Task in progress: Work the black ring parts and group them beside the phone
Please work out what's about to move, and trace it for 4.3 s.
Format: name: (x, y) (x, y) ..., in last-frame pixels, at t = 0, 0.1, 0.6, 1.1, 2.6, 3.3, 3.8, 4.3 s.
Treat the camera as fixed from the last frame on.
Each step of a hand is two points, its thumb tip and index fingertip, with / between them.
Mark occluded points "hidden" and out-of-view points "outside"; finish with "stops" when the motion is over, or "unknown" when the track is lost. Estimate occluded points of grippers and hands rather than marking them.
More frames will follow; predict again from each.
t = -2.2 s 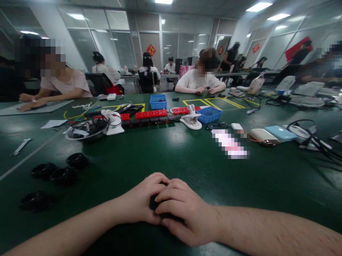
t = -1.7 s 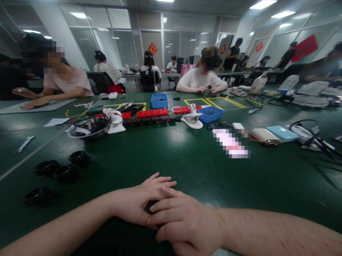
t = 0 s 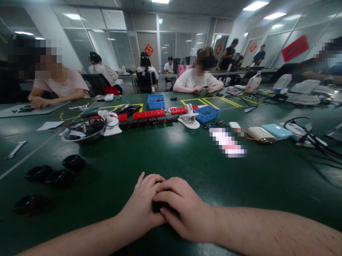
black threaded ring fitting: (157, 206) (155, 203) (151, 207) (160, 220) (152, 210) (156, 208) (149, 217) hidden
black ring nut: (165, 207) (163, 207) (165, 214) (168, 223) hidden hidden hidden hidden
left hand: (165, 215)/(169, 189) (163, 210)/(168, 194) (156, 229)/(172, 209) (168, 234)/(173, 192) (160, 233)/(175, 207) (169, 225)/(169, 200) (151, 244)/(178, 215) (166, 226)/(166, 201)
right hand: (166, 210)/(153, 202) (164, 211)/(154, 205) (171, 235)/(155, 235) (162, 231)/(151, 221) (165, 236)/(153, 230) (160, 225)/(156, 217) (168, 241)/(157, 245) (162, 227)/(151, 218)

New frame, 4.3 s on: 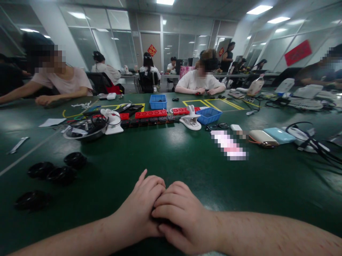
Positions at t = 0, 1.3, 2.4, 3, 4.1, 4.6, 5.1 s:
black threaded ring fitting: hidden (151, 208) (153, 202) hidden (155, 223) (154, 219) (162, 210)
black ring nut: hidden hidden (169, 213) hidden (166, 238) (169, 234) (171, 212)
left hand: (166, 227)/(167, 201) (161, 229)/(174, 210) (159, 214)/(167, 200) (162, 229)/(174, 197) (157, 251)/(165, 226) (163, 245)/(173, 214) (167, 229)/(173, 208)
right hand: (163, 228)/(152, 218) (169, 229)/(151, 229) (169, 216)/(154, 213) (166, 227)/(152, 226) (171, 250)/(146, 252) outside/(154, 245) (159, 232)/(159, 203)

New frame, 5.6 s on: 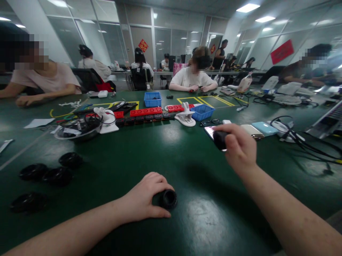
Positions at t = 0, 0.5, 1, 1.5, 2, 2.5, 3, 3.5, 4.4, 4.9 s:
black threaded ring fitting: (167, 199) (162, 188) (159, 181) (160, 182) (162, 179) (162, 178) (158, 170) (170, 146) (233, 163) (240, 158)
black ring nut: (220, 140) (206, 145) (182, 172) hidden hidden hidden hidden (181, 176) stops
left hand: (169, 219)/(175, 194) (168, 199)/(166, 185) (166, 191)/(161, 177) (164, 200)/(155, 158) unknown
right hand: (225, 135)/(213, 132) (199, 148)/(205, 141) (180, 184)/(175, 168) (165, 191)/(160, 159) (159, 190)/(160, 178) (159, 191)/(160, 178) (155, 179)/(158, 170) (167, 147)/(170, 144) (231, 166)/(227, 159) (232, 159)/(234, 155)

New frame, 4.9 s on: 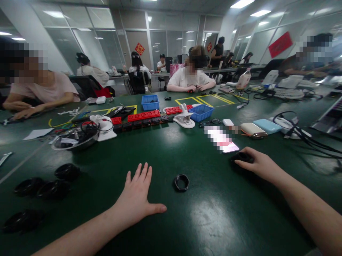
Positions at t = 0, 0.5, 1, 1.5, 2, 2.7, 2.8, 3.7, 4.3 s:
black ring nut: (182, 183) (182, 183) (182, 183) (182, 184) (184, 176) (188, 165) (188, 165) (204, 161) (241, 199)
right hand: (234, 161)/(237, 157) (239, 159)/(242, 150) (187, 210)/(183, 178) (177, 193)/(174, 173) (180, 184)/(175, 169) (183, 171)/(180, 159) (184, 170)/(181, 158) (198, 165)/(197, 156) (237, 204)/(230, 188)

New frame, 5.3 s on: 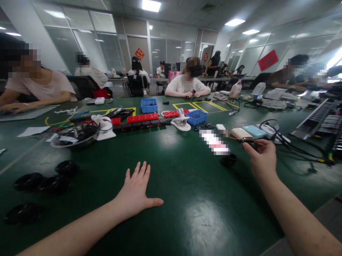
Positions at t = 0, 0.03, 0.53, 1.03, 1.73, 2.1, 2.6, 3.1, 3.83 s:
black ring nut: (251, 145) (252, 146) (233, 151) (240, 151) (234, 156) stops
black ring fitting with nut: (67, 169) (67, 169) (67, 169) (67, 169) (67, 169) (67, 169) (67, 169) (92, 159) (121, 148)
right hand: (243, 142)/(254, 139) (243, 143)/(254, 139) (234, 152)/(234, 146) (235, 153)/(234, 145) (232, 155)/(232, 147) (210, 181)/(208, 173) (148, 203)/(138, 199) (152, 197)/(144, 196) (154, 197)/(147, 195)

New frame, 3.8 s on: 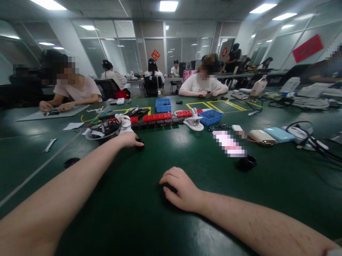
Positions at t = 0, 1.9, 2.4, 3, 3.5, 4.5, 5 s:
black ring fitting with nut: (139, 144) (178, 161) (177, 162) (175, 169) (173, 195) (167, 205) (167, 202)
left hand: (142, 145)/(138, 144) (128, 144)/(126, 131) (180, 173)/(178, 157) (175, 179)/(180, 166) (172, 205)/(177, 183) (170, 214)/(174, 197) (169, 219)/(175, 201)
right hand: (167, 188)/(161, 185) (174, 165)/(174, 156) (175, 165)/(174, 157) (170, 177)/(170, 166) (168, 205)/(166, 189) (166, 207)/(164, 201) (166, 217)/(164, 207)

